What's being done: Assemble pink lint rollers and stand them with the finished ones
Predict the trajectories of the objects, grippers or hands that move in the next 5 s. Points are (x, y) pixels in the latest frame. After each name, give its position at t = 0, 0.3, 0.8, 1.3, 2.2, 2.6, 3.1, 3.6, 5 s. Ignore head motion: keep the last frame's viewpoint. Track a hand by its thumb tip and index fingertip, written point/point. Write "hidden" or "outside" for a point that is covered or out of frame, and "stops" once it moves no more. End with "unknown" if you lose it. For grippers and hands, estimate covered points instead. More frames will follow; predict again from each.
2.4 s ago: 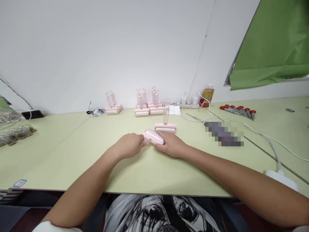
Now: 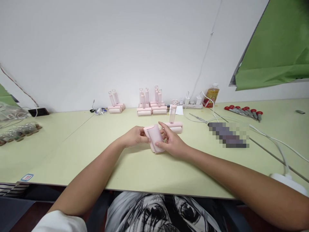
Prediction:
pink lint roller head frame: (150, 140) (148, 139) (132, 129) (129, 133) (157, 134) (155, 143) (159, 144) (155, 144) (153, 148)
translucent pink handle with heart loop: hidden (132, 146) (119, 137) (116, 137) (146, 135) (142, 153) (154, 163) (148, 162) (152, 167)
translucent roller cover: (156, 137) (154, 137) (157, 117) (140, 121) (143, 121) stops
white adhesive roll: (155, 138) (153, 137) (138, 127) (135, 131) (163, 131) (157, 134) (157, 136) (155, 135) (158, 131)
left hand: (152, 142)/(156, 138) (150, 141)/(152, 139) (133, 131)/(133, 131) (129, 133)/(129, 132) (143, 136)/(143, 135) (151, 130)/(151, 126) (154, 136)/(149, 133) (151, 135)/(146, 132) (145, 135)/(145, 133)
right hand: (156, 143)/(159, 122) (156, 142)/(159, 122) (159, 121)/(161, 110) (144, 123)/(142, 118) (159, 135)/(160, 131) (155, 139)/(152, 132) (157, 139)/(156, 140) (153, 138)/(155, 140) (157, 135)/(157, 128)

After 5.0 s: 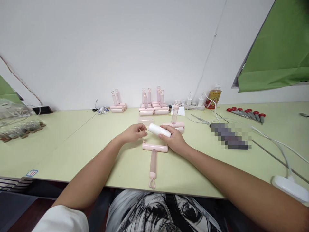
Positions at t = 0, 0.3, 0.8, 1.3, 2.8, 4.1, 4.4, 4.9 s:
white adhesive roll: (159, 131) (161, 132) (162, 134) (165, 126) (164, 143) (165, 133) (166, 133) (168, 129)
left hand: (147, 134)/(147, 133) (149, 132)/(152, 127) (149, 137)/(152, 133) (151, 131)/(153, 123) (158, 145)/(158, 140) (137, 133)/(138, 132) (141, 135)/(145, 134) (141, 129)/(146, 124)
right hand: (159, 135)/(159, 128) (161, 136)/(161, 130) (163, 136)/(164, 130) (166, 128)/(171, 122) (158, 150)/(160, 146) (160, 137)/(161, 132) (160, 136)/(161, 131) (161, 132)/(162, 127)

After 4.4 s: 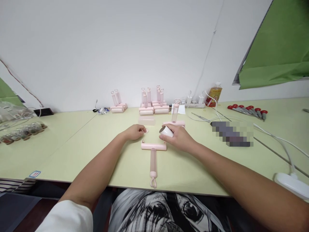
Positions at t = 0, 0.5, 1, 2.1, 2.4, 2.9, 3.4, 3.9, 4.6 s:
white adhesive roll: (167, 132) (169, 128) (166, 133) (132, 117) stops
pink lint roller frame with handle: (174, 123) (174, 123) (174, 123) (174, 123) (174, 123) (174, 123) (174, 123) (173, 123) (174, 107)
translucent roller cover: (176, 128) (176, 128) (176, 128) (176, 128) (176, 128) (176, 128) (176, 128) (172, 129) (181, 113)
white adhesive roll: (176, 127) (176, 127) (176, 127) (176, 127) (176, 127) (176, 127) (176, 127) (172, 129) (179, 111)
left hand: (141, 135)/(145, 133) (141, 129)/(146, 123) (164, 138)/(158, 136) (134, 118)/(130, 108) (144, 131)/(142, 127) (150, 129)/(149, 129) (151, 122)/(151, 117) (162, 121)/(163, 116) (166, 96)/(163, 101)
right hand: (161, 136)/(161, 130) (162, 131)/(163, 126) (160, 138)/(159, 125) (162, 137)/(159, 130) (161, 137)/(159, 133) (161, 137)/(158, 134) (178, 118)/(175, 117) (175, 124)/(174, 119) (177, 113)/(178, 110)

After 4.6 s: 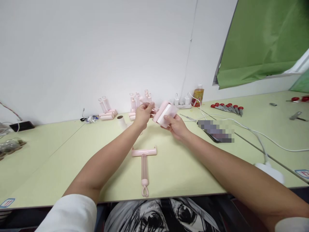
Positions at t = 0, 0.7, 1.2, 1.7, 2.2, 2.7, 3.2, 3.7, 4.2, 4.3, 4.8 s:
pink lint roller frame with handle: (161, 111) (141, 106) (175, 111) (170, 117) (175, 119) (173, 126) (172, 146) stops
translucent roller cover: (168, 116) (156, 123) stops
white adhesive roll: (166, 115) (141, 108) (181, 110) (173, 110) (178, 110) (170, 114) (174, 122) (170, 127) stops
round pink end cap: hidden hidden hidden hidden hidden hidden (166, 120) (162, 126) (161, 127) (160, 127) (160, 140)
left hand: (153, 100)/(151, 105) (135, 95)/(135, 102) (149, 108)/(146, 105) (171, 111)/(169, 106) (176, 110)/(167, 107) (170, 121)/(163, 118) (167, 139)/(164, 136) (162, 129)/(165, 124) (160, 129)/(165, 126) (159, 129)/(164, 125) (155, 132)/(156, 129)
right hand: (165, 116)/(166, 113) (157, 121)/(153, 111) (175, 109)/(177, 109) (170, 115)/(171, 107) (174, 112)/(172, 107) (170, 113)/(170, 113) (170, 120)/(172, 122) (168, 122)/(168, 126) stops

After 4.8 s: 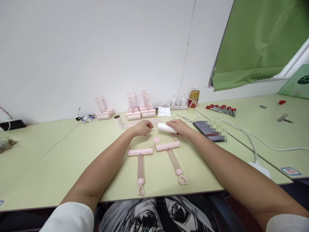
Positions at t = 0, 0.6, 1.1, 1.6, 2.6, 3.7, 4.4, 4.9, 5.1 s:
pink lint roller head frame: (141, 151) (141, 151) (141, 151) (141, 151) (141, 151) (141, 151) (141, 151) (132, 132) (132, 131)
translucent pink handle with heart loop: (141, 171) (141, 171) (141, 171) (141, 171) (141, 171) (141, 171) (141, 170) (144, 134) (144, 133)
white adhesive roll: (167, 128) (159, 120) (159, 120) (153, 115) (144, 102) (167, 117) stops
round pink end cap: (157, 140) (157, 140) (157, 140) (157, 140) (155, 137) (159, 130) (152, 132) stops
round pink end cap: hidden (168, 123) (168, 123) (164, 121) hidden hidden (158, 131) stops
left hand: (152, 132)/(153, 129) (152, 120)/(149, 122) (153, 119)/(150, 121) (148, 114)/(146, 116) (137, 98)/(136, 102) (159, 131)/(158, 132) (143, 151)/(138, 154) (135, 127)/(132, 132) (135, 126)/(131, 131)
right hand: (165, 123)/(166, 126) (168, 122)/(162, 118) (168, 123)/(162, 118) (165, 120)/(165, 121) (153, 137)/(159, 141) (164, 119)/(166, 118) (158, 129)/(155, 128) (151, 136)/(147, 131) (153, 134)/(148, 130)

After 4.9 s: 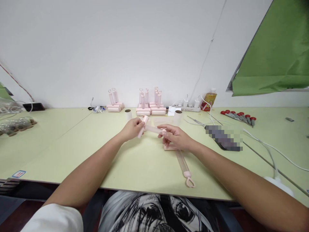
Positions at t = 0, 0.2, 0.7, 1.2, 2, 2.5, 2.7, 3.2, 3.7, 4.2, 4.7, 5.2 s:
translucent pink handle with heart loop: (155, 130) (155, 129) (164, 120) (164, 120) (165, 120) (164, 120) (164, 119) (165, 119) (165, 119) (161, 131) (161, 135) (159, 139)
left hand: (145, 122)/(142, 127) (145, 122)/(140, 126) (140, 126)/(137, 128) (146, 133)/(142, 134) (140, 129)/(143, 128) (143, 128)/(142, 129) (146, 120)/(147, 121) (151, 122)/(148, 115) (146, 111)/(147, 108) (164, 135)/(162, 132) (167, 138)/(166, 140) (166, 140)/(165, 148)
right hand: (161, 133)/(156, 128) (162, 132)/(157, 127) (172, 122)/(168, 118) (172, 123)/(168, 119) (172, 123)/(168, 120) (172, 123)/(168, 120) (172, 123)/(168, 119) (173, 122)/(169, 118) (172, 124)/(168, 119) (164, 128)/(169, 133) (165, 132)/(168, 137) (164, 137)/(165, 142)

